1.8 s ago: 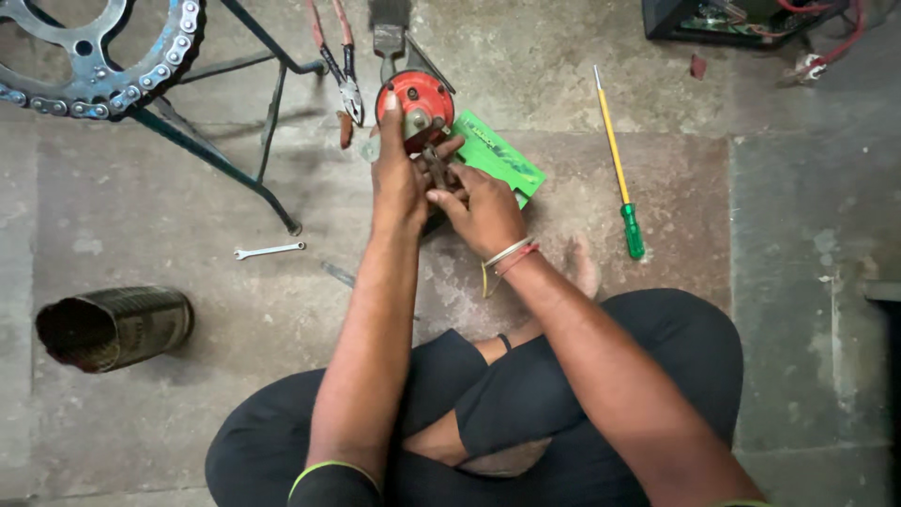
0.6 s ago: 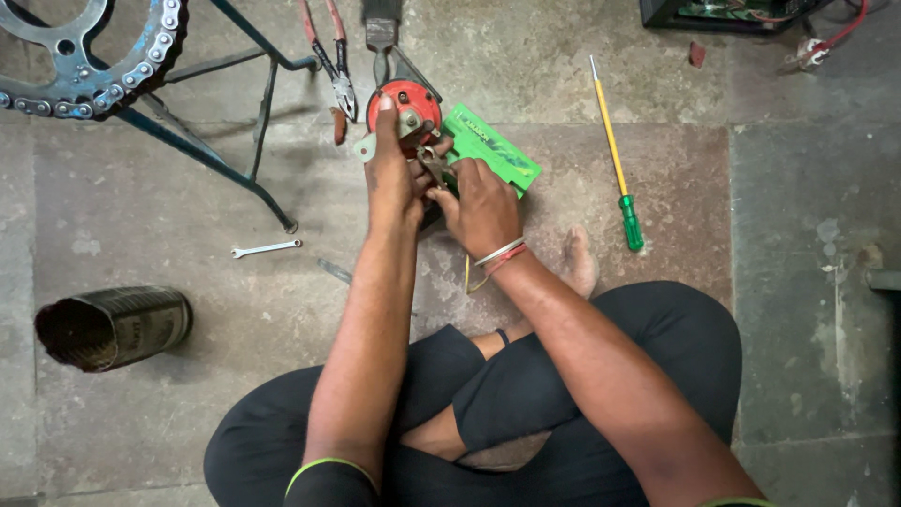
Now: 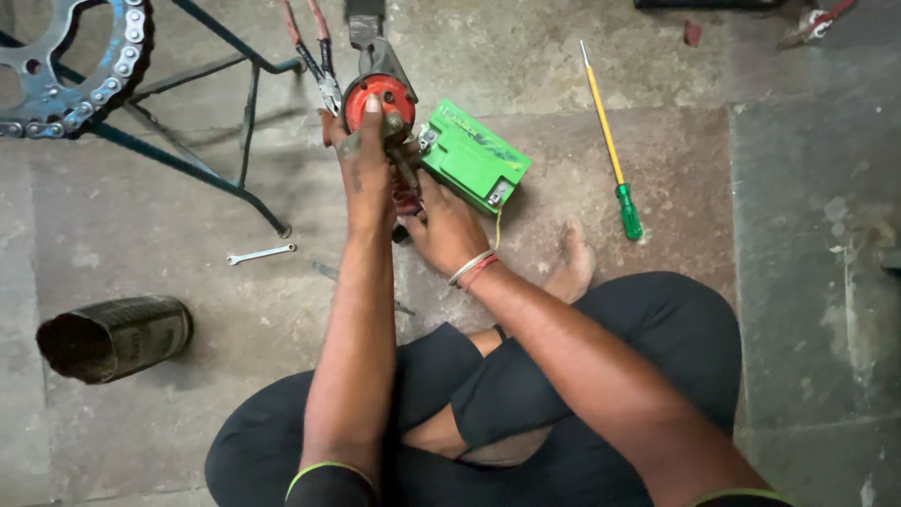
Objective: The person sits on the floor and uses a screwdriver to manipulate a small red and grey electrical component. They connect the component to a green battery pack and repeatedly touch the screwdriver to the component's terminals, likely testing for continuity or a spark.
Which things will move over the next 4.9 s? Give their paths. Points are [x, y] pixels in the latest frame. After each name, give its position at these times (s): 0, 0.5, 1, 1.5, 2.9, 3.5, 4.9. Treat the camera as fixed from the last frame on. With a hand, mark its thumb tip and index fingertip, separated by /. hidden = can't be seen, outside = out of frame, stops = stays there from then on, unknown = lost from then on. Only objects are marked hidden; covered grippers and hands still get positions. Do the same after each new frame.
red and grey round horn: [380, 107] [397, 109] [398, 106] [401, 106] [393, 105] [393, 109] [385, 108]
yellow screwdriver with green handle: [610, 144] [610, 144] [610, 144] [610, 144] [612, 150] [594, 157] [514, 195]
thin yellow wire: [497, 237] [507, 238] [502, 238] [502, 238] [452, 281] stops
left hand: [369, 104]/[362, 104] [386, 108]/[380, 103] [400, 109]/[377, 101] [405, 109]/[378, 98] [393, 108]/[368, 97] [396, 111]/[367, 101] [385, 114]/[360, 102]
right hand: [407, 218]/[421, 167] [414, 207]/[416, 180] [410, 228]/[415, 201] [410, 230]/[413, 206] [627, 222]/[641, 213] [643, 257]/[637, 235] [582, 261]/[570, 220]

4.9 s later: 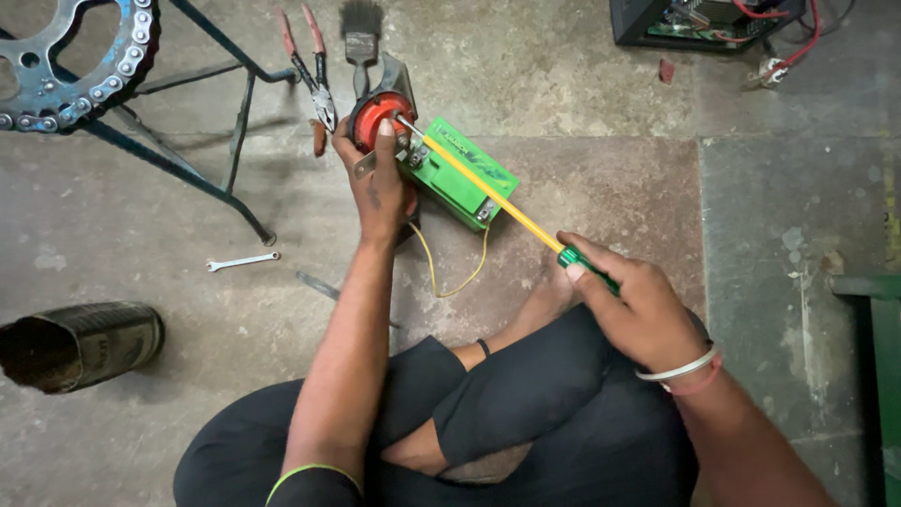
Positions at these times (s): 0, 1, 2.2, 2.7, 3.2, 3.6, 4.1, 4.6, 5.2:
yellow screwdriver with green handle: [510, 208] [516, 198] [521, 206] [515, 204] [513, 205] [516, 208] [568, 217] stops
right hand: [575, 273]/[563, 234] [588, 263]/[577, 231] [582, 258]/[570, 235] [553, 262]/[558, 229] [551, 264]/[556, 231] [570, 260]/[551, 247] [633, 294]/[615, 267] [643, 299]/[625, 269] [640, 299]/[623, 270]

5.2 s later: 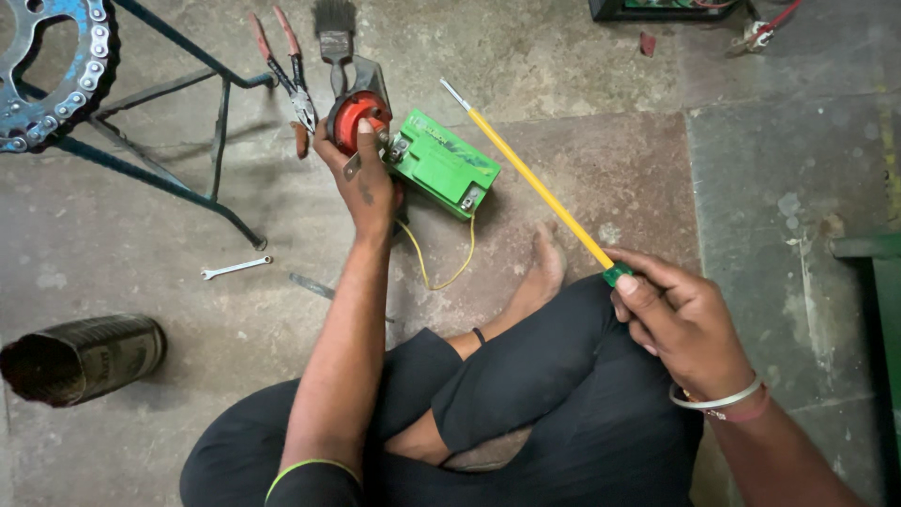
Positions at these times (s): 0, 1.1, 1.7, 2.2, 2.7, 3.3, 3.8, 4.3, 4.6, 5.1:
red and grey round horn: [360, 121] [357, 122] [359, 122] [359, 123] [349, 118] [349, 116] [352, 118] [345, 116] [336, 119] [342, 113]
yellow screwdriver with green handle: [552, 201] [552, 199] [552, 199] [552, 200] [496, 214] [473, 205] [486, 195] [469, 204] [442, 216] [478, 198]
left hand: [363, 126]/[331, 116] [363, 125]/[330, 117] [361, 125]/[328, 118] [362, 125]/[331, 117] [347, 124]/[307, 111] [349, 122]/[322, 108] [359, 119]/[323, 107] [364, 119]/[311, 108] [346, 119]/[301, 114] [348, 117]/[311, 107]
right hand: [626, 283]/[608, 254] [621, 281]/[604, 254] [621, 280]/[605, 253] [618, 281]/[603, 253] [554, 279]/[551, 244] [530, 271]/[527, 235] [557, 265]/[528, 231] [530, 279]/[513, 244] [495, 302]/[486, 265] [556, 277]/[521, 244]

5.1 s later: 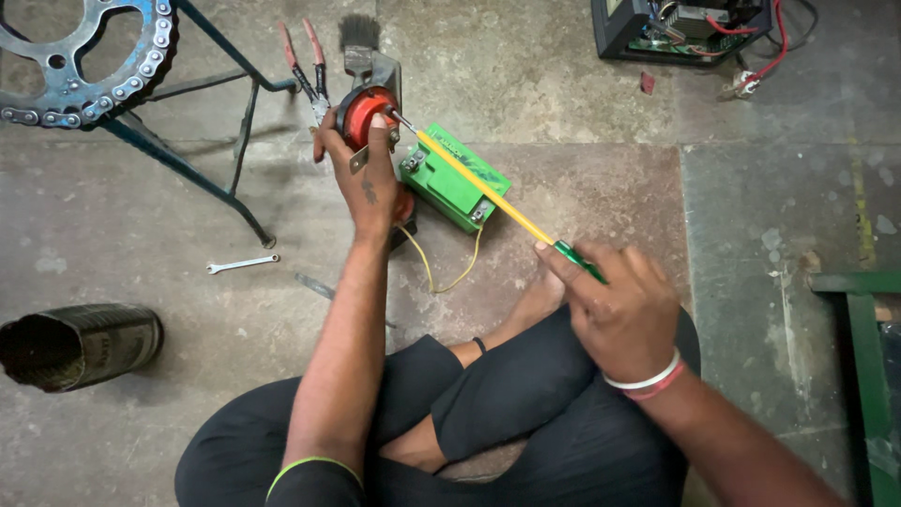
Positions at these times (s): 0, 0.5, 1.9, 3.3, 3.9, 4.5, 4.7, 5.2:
yellow screwdriver with green handle: [500, 201] [486, 208] [599, 208] [630, 187] [616, 192] [491, 214] [485, 211] [496, 200]
left hand: [375, 120]/[337, 110] [364, 123]/[343, 112] [382, 130]/[355, 118] [382, 129]/[351, 117] [379, 129]/[349, 117] [373, 117]/[347, 96] stops
right hand: [569, 280]/[540, 246] [548, 287]/[527, 250] [652, 282]/[627, 262] [679, 292]/[652, 261] [662, 290]/[641, 261] [541, 284]/[536, 250] [536, 283]/[531, 249] [551, 277]/[545, 242]

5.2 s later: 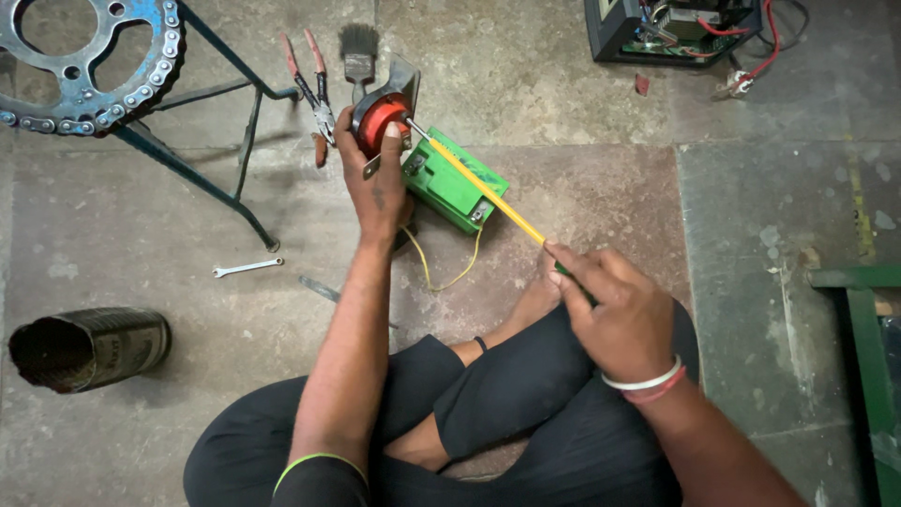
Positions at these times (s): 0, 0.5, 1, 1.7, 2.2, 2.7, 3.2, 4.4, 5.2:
yellow screwdriver with green handle: [503, 206] [502, 211] [501, 212] [502, 214] [619, 202] [620, 197] [625, 197] [627, 194] [565, 218]
left hand: [393, 131]/[354, 108] [384, 127]/[353, 100] [383, 130]/[353, 103] [378, 135]/[354, 117] [383, 137]/[356, 124] [386, 139]/[357, 125] [382, 140]/[348, 129] [375, 140]/[348, 131] [379, 135]/[351, 119]
right hand: [558, 280]/[552, 245] [552, 278]/[547, 242] [553, 271]/[543, 238] [562, 260]/[537, 241] [661, 302]/[649, 266] [664, 298]/[651, 263] [666, 298]/[653, 264] [669, 298]/[655, 264] [613, 304]/[611, 266]

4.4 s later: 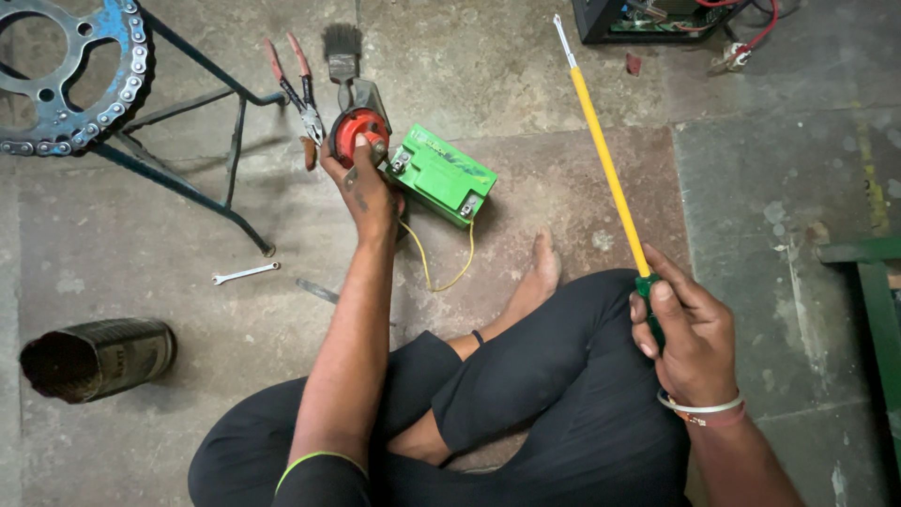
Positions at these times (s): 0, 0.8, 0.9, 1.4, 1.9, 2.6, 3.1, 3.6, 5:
yellow screwdriver with green handle: [612, 180] [549, 208] [525, 216] [477, 212] [483, 217] [482, 210] [481, 215] [578, 208] [639, 196]
left hand: [359, 140]/[333, 133] [362, 136]/[335, 121] [360, 132]/[334, 116] [358, 128]/[348, 111] [362, 131]/[346, 110] [367, 140]/[336, 121] [355, 138]/[324, 118] [358, 139]/[343, 132] [367, 138]/[340, 138]
right hand: [658, 285]/[645, 250] [601, 293]/[599, 255] [580, 294]/[577, 258] [532, 286]/[525, 252] [538, 282]/[531, 249] [543, 285]/[529, 243] [541, 269]/[526, 243] [639, 288]/[622, 260] [675, 300]/[665, 266]

